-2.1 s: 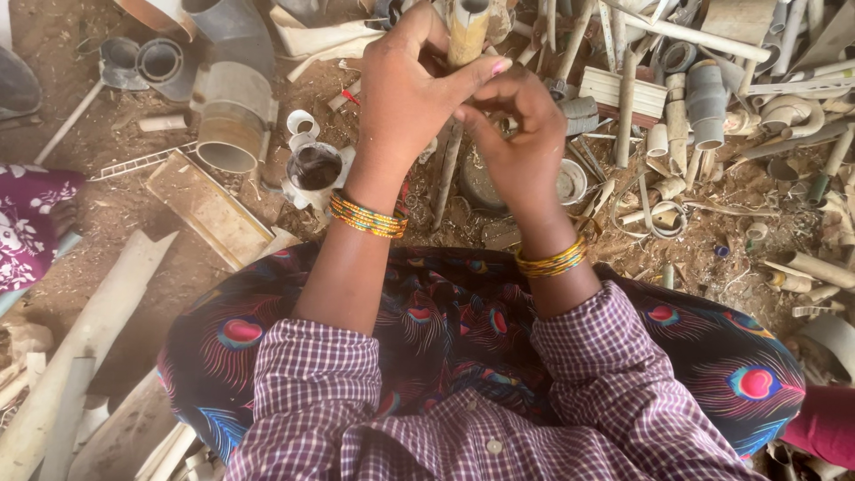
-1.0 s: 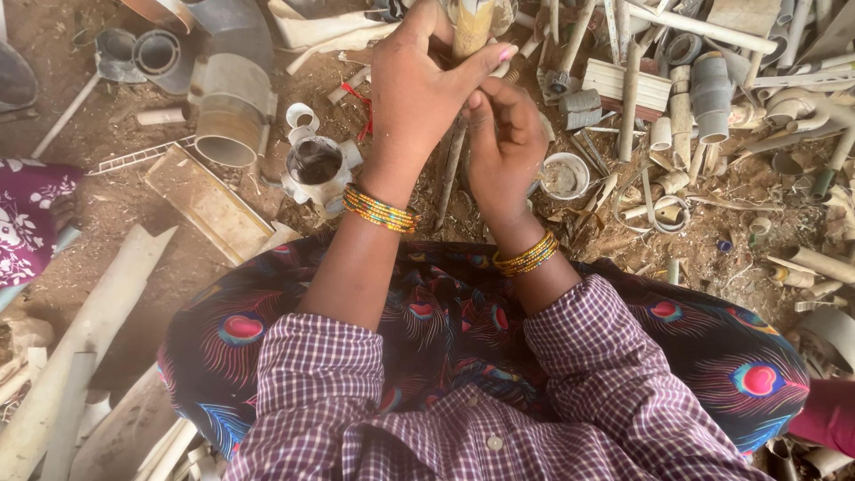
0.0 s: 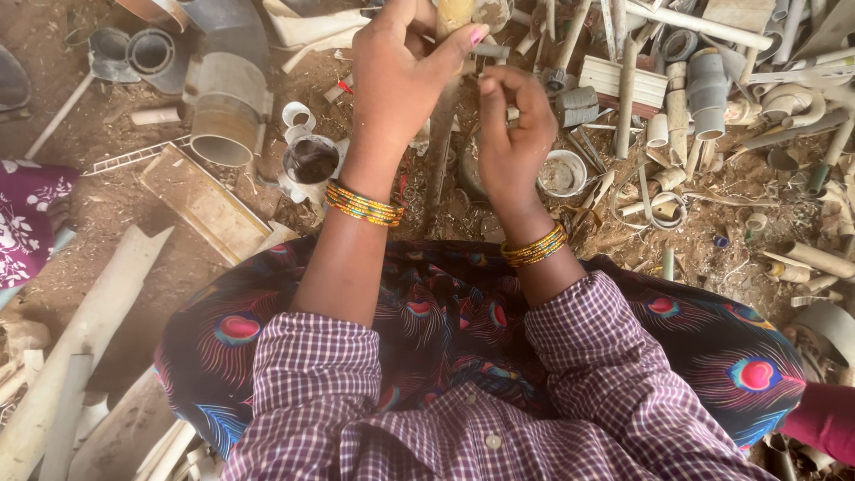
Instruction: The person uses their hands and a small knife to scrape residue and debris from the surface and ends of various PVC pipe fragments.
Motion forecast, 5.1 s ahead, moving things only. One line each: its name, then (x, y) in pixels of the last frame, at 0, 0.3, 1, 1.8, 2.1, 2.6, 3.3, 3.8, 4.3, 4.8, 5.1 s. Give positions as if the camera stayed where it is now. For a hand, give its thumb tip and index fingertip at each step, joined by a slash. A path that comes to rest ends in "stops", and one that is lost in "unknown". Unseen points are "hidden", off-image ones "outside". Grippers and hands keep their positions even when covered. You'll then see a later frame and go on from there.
long PVC pipe with yellow-brown taped end: (448, 104) (448, 105) (441, 99) (439, 97) (434, 99) (474, 94) (491, 90) (498, 83) (478, 101) (498, 95) (501, 99)
left hand: (479, 30)/(449, 28) (477, 27)/(454, 23) (462, 16)/(438, 15) (464, 14)/(427, 6) (450, 4)/(426, 5) (467, 16)/(483, 3) (501, 45)/(509, 20) (503, 48)/(496, 43) (483, 41)/(475, 43) (492, 45)/(486, 47) (508, 49)/(514, 30)
right hand: (489, 85)/(482, 76) (465, 92)/(466, 80) (454, 107)/(456, 95) (433, 163)/(434, 162) (447, 130)/(451, 100) (459, 94)/(486, 86) (480, 88)/(501, 77) (481, 90)/(497, 78) (474, 97)/(485, 76) (483, 99)/(488, 57) (490, 91)/(494, 55)

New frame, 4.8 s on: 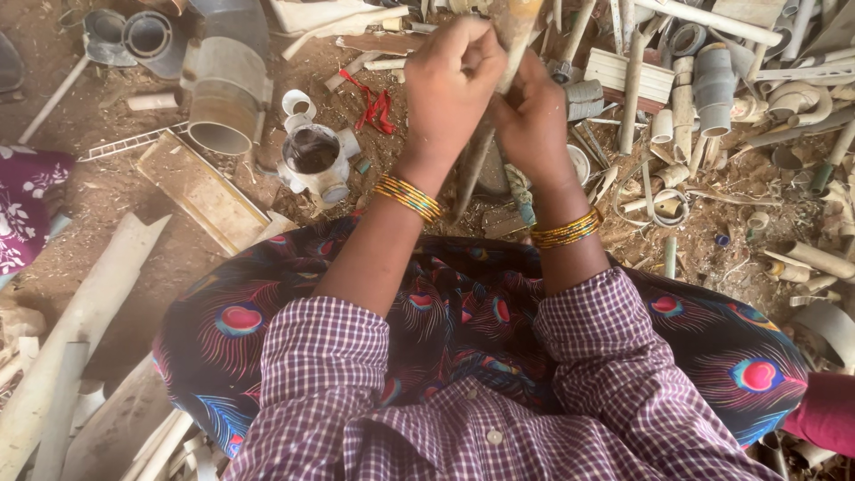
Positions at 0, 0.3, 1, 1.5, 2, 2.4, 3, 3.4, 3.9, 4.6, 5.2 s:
long PVC pipe with yellow-brown taped end: (501, 88) (504, 93) (506, 92) (511, 89) (499, 99) (506, 99) (503, 101) (509, 95) (529, 87) (500, 94) (490, 102)
left hand: (496, 37)/(490, 39) (512, 41)/(519, 22) (496, 37)/(504, 31) (514, 54)/(512, 47) (469, 64)/(476, 74) (507, 42)/(512, 31) (515, 39)/(511, 4) (540, 64)/(541, 25) (553, 76)/(552, 20) (518, 66)/(523, 32) (509, 86)/(516, 41)
right hand: (485, 92)/(492, 49) (493, 85)/(498, 48) (489, 92)/(493, 60) (493, 89)/(496, 60) (480, 112)/(476, 102) (489, 105)/(484, 79) (483, 91)/(506, 74) (579, 42)/(576, 30) (581, 46)/(578, 52) (567, 45)/(553, 33) (528, 54)/(519, 59)

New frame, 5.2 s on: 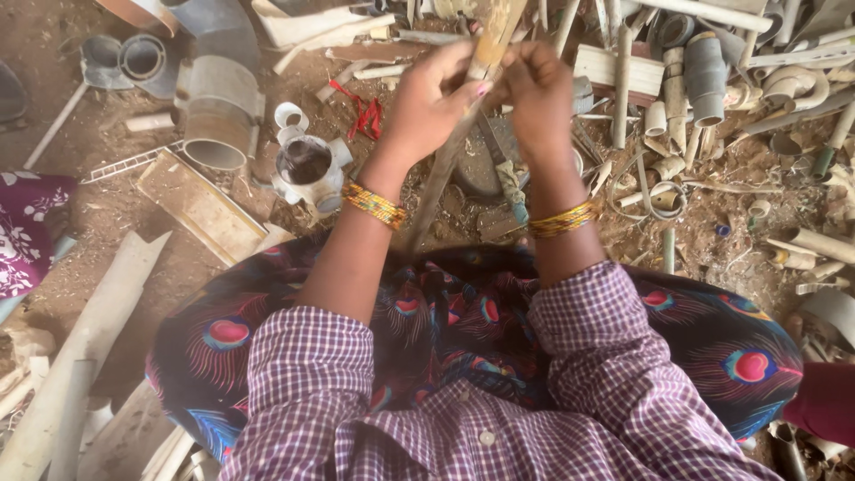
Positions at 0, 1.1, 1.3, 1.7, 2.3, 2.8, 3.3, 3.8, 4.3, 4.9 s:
long PVC pipe with yellow-brown taped end: (470, 104) (477, 55) (482, 53) (462, 55) (470, 54) (478, 69) (464, 69) (488, 69) (491, 66) (461, 64)
left hand: (489, 87)/(492, 42) (492, 53)/(478, 11) (494, 59)/(494, 11) (456, 37)/outside (462, 36)/(482, 2) (494, 60)/(501, 24) (481, 51)/(487, 10) (513, 78)/(512, 39) (511, 67)/(502, 31) (459, 17)/outside
right hand: (507, 54)/(498, 59) (566, 17)/(556, 25) (569, 10)/(556, 20) (594, 14)/(592, 26) (480, 49)/(470, 35) (534, 11)/outside (555, 27)/(542, 34) (549, 19)/outside (553, 11)/(557, 13) (508, 36)/(497, 34)

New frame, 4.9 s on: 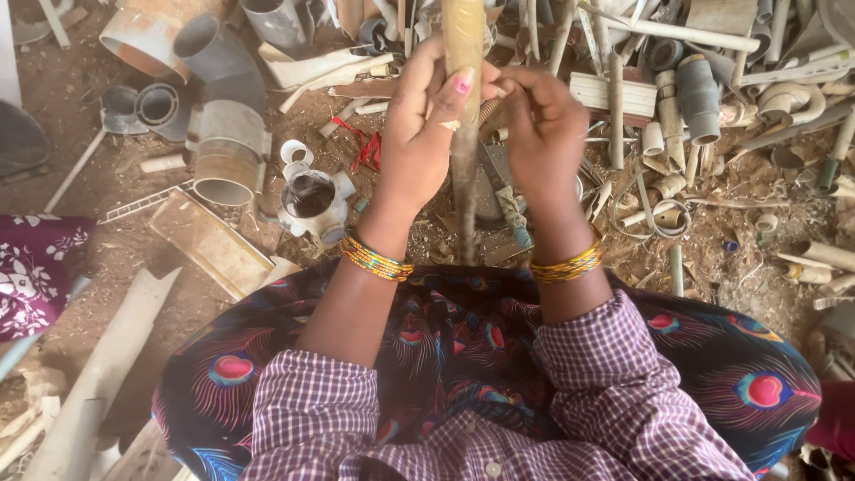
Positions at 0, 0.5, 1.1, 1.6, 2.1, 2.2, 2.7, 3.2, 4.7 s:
long PVC pipe with yellow-brown taped end: (464, 120) (489, 114) (508, 124) (475, 113) (474, 115) (474, 117) (479, 117) (479, 122) (464, 135)
left hand: (460, 78)/(468, 40) (518, 109)/(513, 71) (537, 122)/(527, 91) (495, 95)/(485, 51) (490, 98)/(490, 58) (494, 101)/(497, 68) (500, 104)/(500, 73) (508, 113)/(499, 75) (497, 113)/(471, 77)
right hand: (510, 86)/(499, 85) (563, 71)/(567, 54) (575, 60)/(577, 72) (513, 84)/(513, 91) (534, 78)/(541, 69) (543, 75)/(551, 60) (514, 85)/(522, 74) (513, 94)/(515, 101) (530, 99)/(504, 72)

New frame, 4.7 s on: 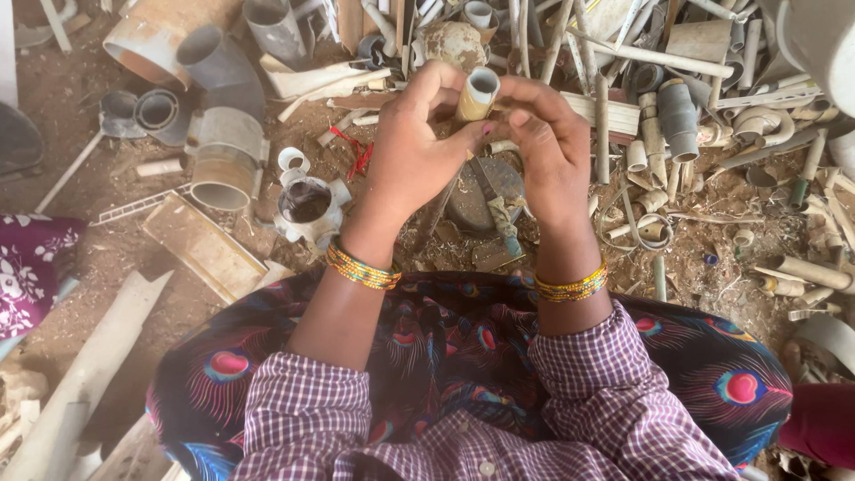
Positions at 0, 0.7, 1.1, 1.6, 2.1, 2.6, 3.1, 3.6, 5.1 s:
long PVC pipe with yellow-brown taped end: (460, 144) (452, 146) (442, 148) (453, 137) (459, 142) (456, 141) (459, 143) (470, 138) (502, 119)
left hand: (491, 125)/(466, 90) (470, 134)/(456, 101) (457, 130)/(449, 88) (472, 124)/(460, 83) (475, 127)/(464, 89) (475, 127)/(464, 88) (477, 126)/(459, 85) (478, 122)/(473, 75) (472, 149)/(480, 114)
right hand: (522, 111)/(498, 85) (503, 93)/(488, 91) (499, 109)/(495, 104) (480, 118)/(474, 109) (492, 110)/(490, 102) (488, 116)/(490, 113) (478, 152)/(460, 121) (456, 165)/(445, 139) (491, 125)/(493, 104)

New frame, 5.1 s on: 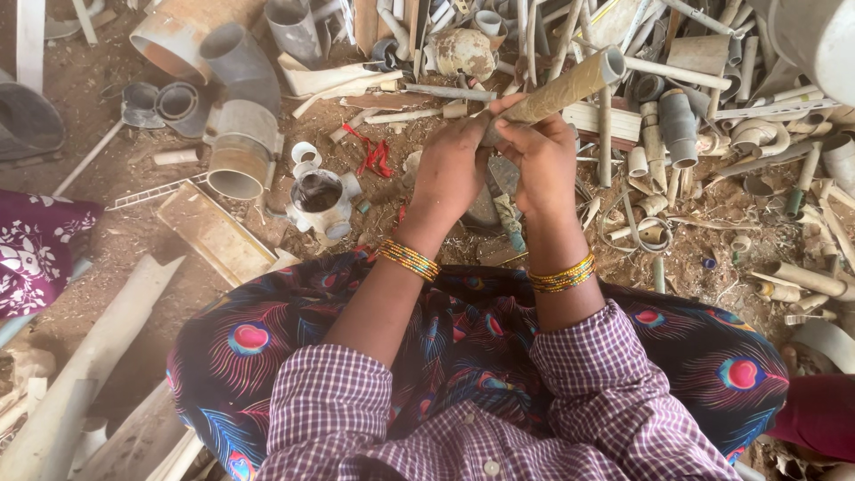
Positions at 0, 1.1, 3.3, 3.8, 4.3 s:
long PVC pipe with yellow-brown taped end: (514, 118) (507, 118) hidden hidden (467, 193)

